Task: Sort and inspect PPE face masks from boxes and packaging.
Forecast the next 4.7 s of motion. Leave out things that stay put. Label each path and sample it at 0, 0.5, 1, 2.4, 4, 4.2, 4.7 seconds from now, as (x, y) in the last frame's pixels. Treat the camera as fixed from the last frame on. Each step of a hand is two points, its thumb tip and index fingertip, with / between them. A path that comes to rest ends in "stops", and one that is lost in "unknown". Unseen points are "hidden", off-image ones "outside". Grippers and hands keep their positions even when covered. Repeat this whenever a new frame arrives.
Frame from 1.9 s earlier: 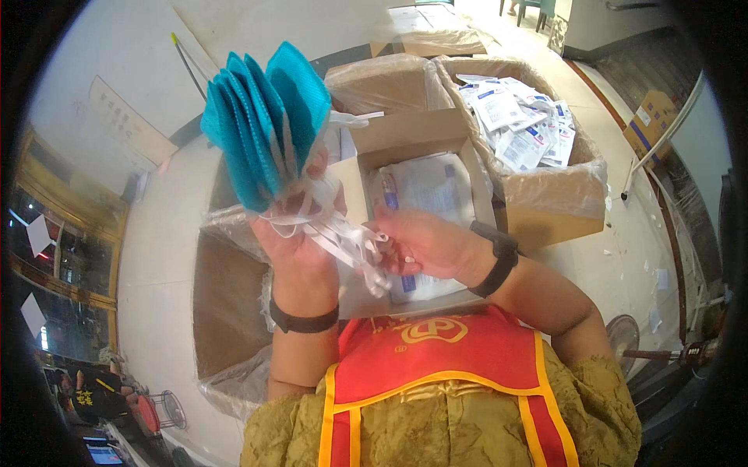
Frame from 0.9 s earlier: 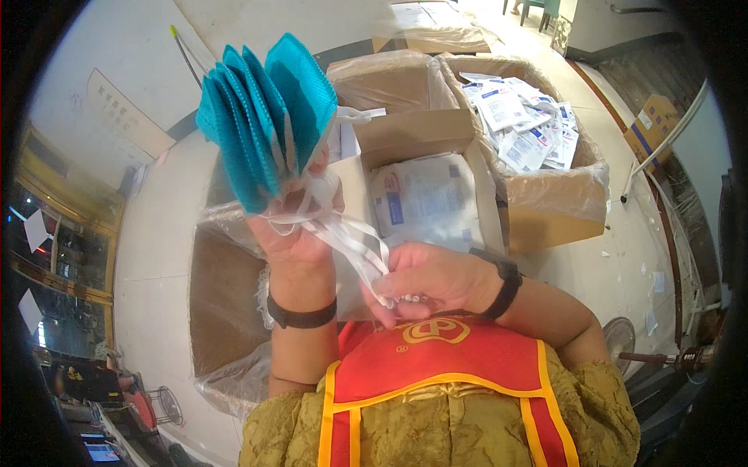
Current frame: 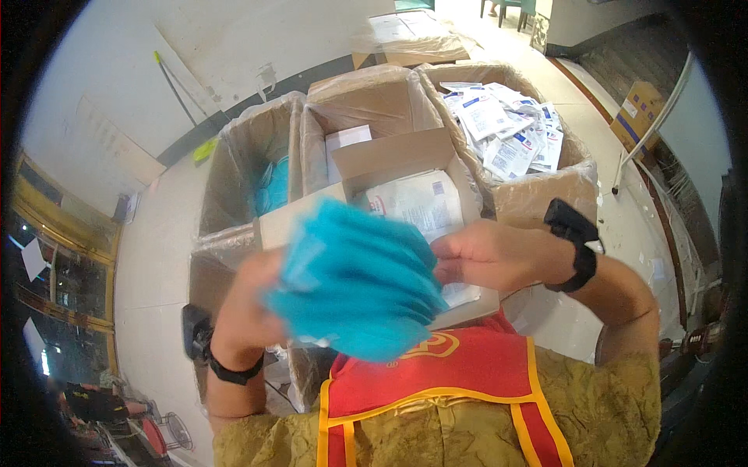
stack of teal face masks: (356, 280) (352, 373) (279, 262) (376, 275) (393, 220) (395, 224) (407, 285)
bundle of white elastic ear straps: (381, 308) (431, 348) hidden hidden (389, 260) (401, 259) (409, 319)
left hand: (317, 322)/(317, 264) (318, 369)/(322, 338) (270, 275)/(266, 264) (351, 248)/(363, 215) (355, 253)/(362, 224) (369, 263)/(366, 234) (379, 329)/(380, 306)
right hand: (431, 274)/(434, 278) (519, 358)/(527, 354) (547, 264)/(543, 276) (429, 275)/(420, 239) (406, 283)/(398, 275) (419, 255)/(415, 276) (447, 322)/(448, 306)

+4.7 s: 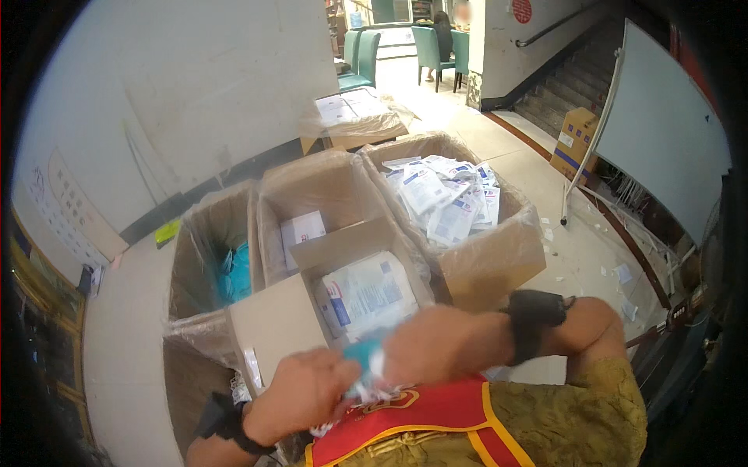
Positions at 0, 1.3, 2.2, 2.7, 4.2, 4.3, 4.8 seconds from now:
stack of teal face masks: (365, 356) (329, 298) (363, 401) (336, 327) (312, 404) (230, 356) (315, 250)
bundle of white elastic ear straps: (372, 383) (375, 336) (405, 425) (405, 322) (469, 387) (479, 331) (387, 261)
left hand: (348, 396)/(344, 377) (324, 355)/(312, 338) (344, 446)/(348, 430) (326, 383)/(319, 368) (287, 440)/(285, 430) (230, 403)/(217, 389) (301, 305)/(293, 286)
right hand: (404, 380)/(402, 367) (408, 353)/(379, 347) (460, 466)/outside (408, 329)/(400, 338) (479, 405)/(483, 391) (484, 354)/(491, 341) (399, 240)/(376, 244)

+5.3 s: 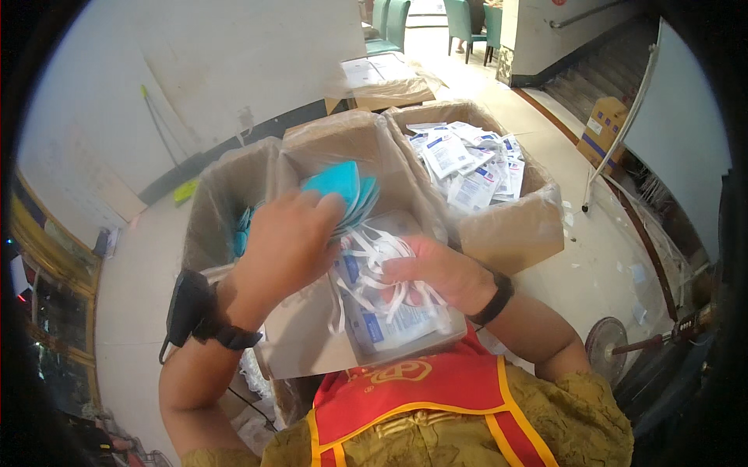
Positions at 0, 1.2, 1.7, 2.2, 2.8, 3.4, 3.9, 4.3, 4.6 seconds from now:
stack of teal face masks: (342, 196) (319, 317) (296, 242) (366, 248) (369, 266) (360, 322) (371, 376) (201, 298) (298, 220)
bundle of white elastic ear straps: (383, 266) (464, 342) (436, 265) (408, 284) (394, 327) (391, 306) (452, 394) (535, 246) (448, 228)
left hand: (327, 243)/(323, 220) (291, 366)/(286, 345) (285, 264)/(275, 246) (352, 269)/(340, 246) (347, 296)/(358, 286) (361, 334)/(365, 304) (324, 418)/(324, 411) (205, 328)/(194, 316) (282, 264)/(275, 246)
right hand: (381, 262)/(369, 263) (473, 361)/(480, 345) (431, 283)/(415, 275) (403, 271)/(387, 246) (413, 247)/(385, 263) (402, 313)/(407, 293) (465, 410)/(466, 386) (526, 273)/(520, 263) (442, 247)/(430, 227)

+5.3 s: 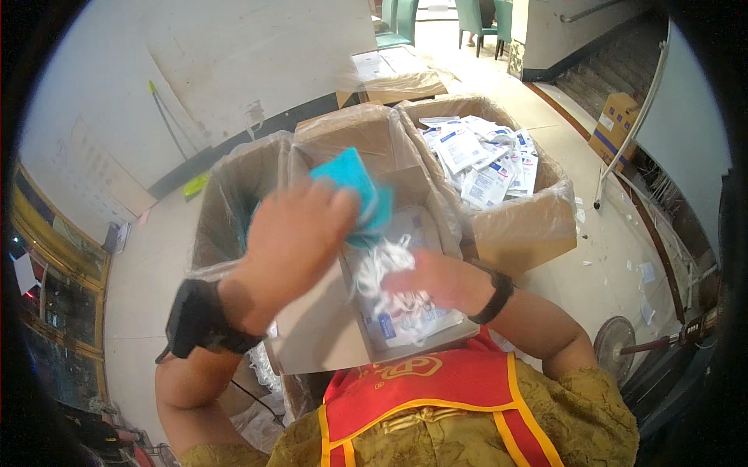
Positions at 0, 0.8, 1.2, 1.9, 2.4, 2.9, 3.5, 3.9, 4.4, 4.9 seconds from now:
stack of teal face masks: (354, 196) (395, 338) (338, 327) (244, 194) hidden hidden hidden hidden hidden hidden
bundle of white elastic ear straps: (388, 278) (421, 351) (502, 285) (430, 253) (386, 281) (244, 300) (259, 348) hidden hidden hidden
white printed mask packets: (393, 242) (393, 242) (393, 242) (393, 242) (393, 242) (393, 242) (393, 242) (389, 267) (390, 264) (388, 289)
left hand: (337, 228)/(338, 215) (371, 375)/(381, 351) (342, 350)/(336, 329) (322, 226)/(314, 204) (376, 304)/(373, 260) (223, 308)/(222, 288) (243, 324)/(232, 305) (309, 280)/(307, 267) (372, 257)/(365, 257) (347, 227)/(343, 237)
right hand: (383, 276)/(364, 272) (442, 348)/(456, 333) (488, 293)/(488, 294) (414, 249)/(406, 257) (368, 318)/(363, 310) (412, 322)/(391, 310) (389, 248)/(371, 219) (390, 256)/(384, 243) (391, 262)/(395, 250) (392, 299)/(396, 295)

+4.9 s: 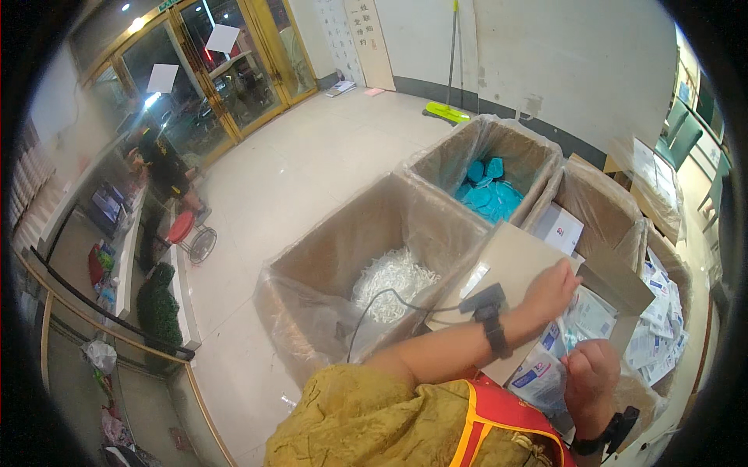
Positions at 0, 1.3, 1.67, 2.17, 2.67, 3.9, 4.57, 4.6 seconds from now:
white printed mask packets: (561, 350) (559, 411) (573, 402) (588, 398) (612, 392) (613, 394) (549, 393) (550, 395)
small bunch of folded teal masks: (570, 339) (524, 255) (485, 321) (522, 371) (532, 337) (506, 274) (489, 322) (487, 326)
left hand: (576, 279)/(565, 281) (500, 248)/(511, 230) (527, 276)/(525, 274) (569, 331)/(560, 335) (570, 292)/(558, 304) (506, 235)/(497, 223) (525, 256)/(505, 273) (528, 270)/(509, 281)
right hand: (564, 362)/(571, 362) (553, 362)/(561, 354) (575, 356)/(578, 351) (574, 363)/(579, 353) (554, 397)/(559, 385) (632, 353)/(632, 355) (550, 354)/(559, 346) (550, 354)/(559, 347)

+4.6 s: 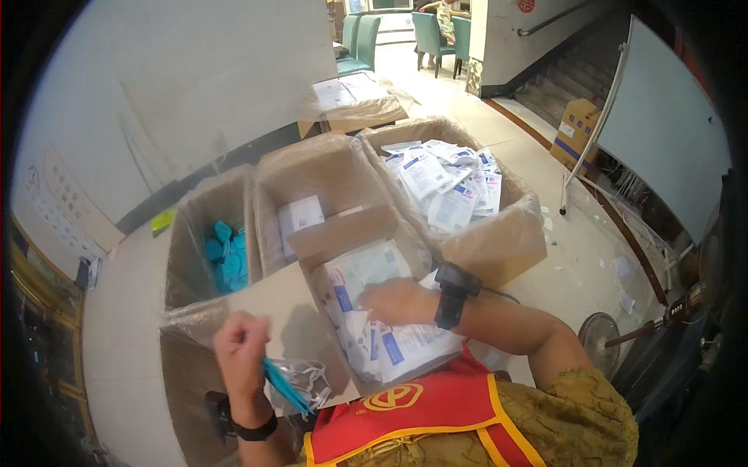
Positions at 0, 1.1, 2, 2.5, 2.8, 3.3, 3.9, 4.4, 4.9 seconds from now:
white printed mask packets: (411, 341) (406, 366) (434, 347) (454, 241) (433, 294) (424, 336) (422, 345) (420, 348) (416, 353)
small bunch of folded teal masks: (285, 385) (317, 354) (380, 386) (296, 406) (262, 406) (264, 364) (302, 378) (326, 395) (348, 391)
left hand: (260, 321)/(258, 343) (307, 281)/(308, 292) (399, 337)/(395, 326) (261, 353)/(255, 336) (221, 354)/(204, 328) (194, 326)/(223, 354) (257, 311)/(265, 326) (334, 338)/(325, 323) (346, 329)/(349, 336)
right hand: (375, 319)/(375, 306) (399, 375)/(390, 369) (429, 307)/(428, 303) (463, 192)/(454, 185) (420, 251)/(414, 247) (384, 316)/(374, 302) (382, 329)/(369, 317) (376, 326)/(372, 319) (378, 339)/(371, 334)

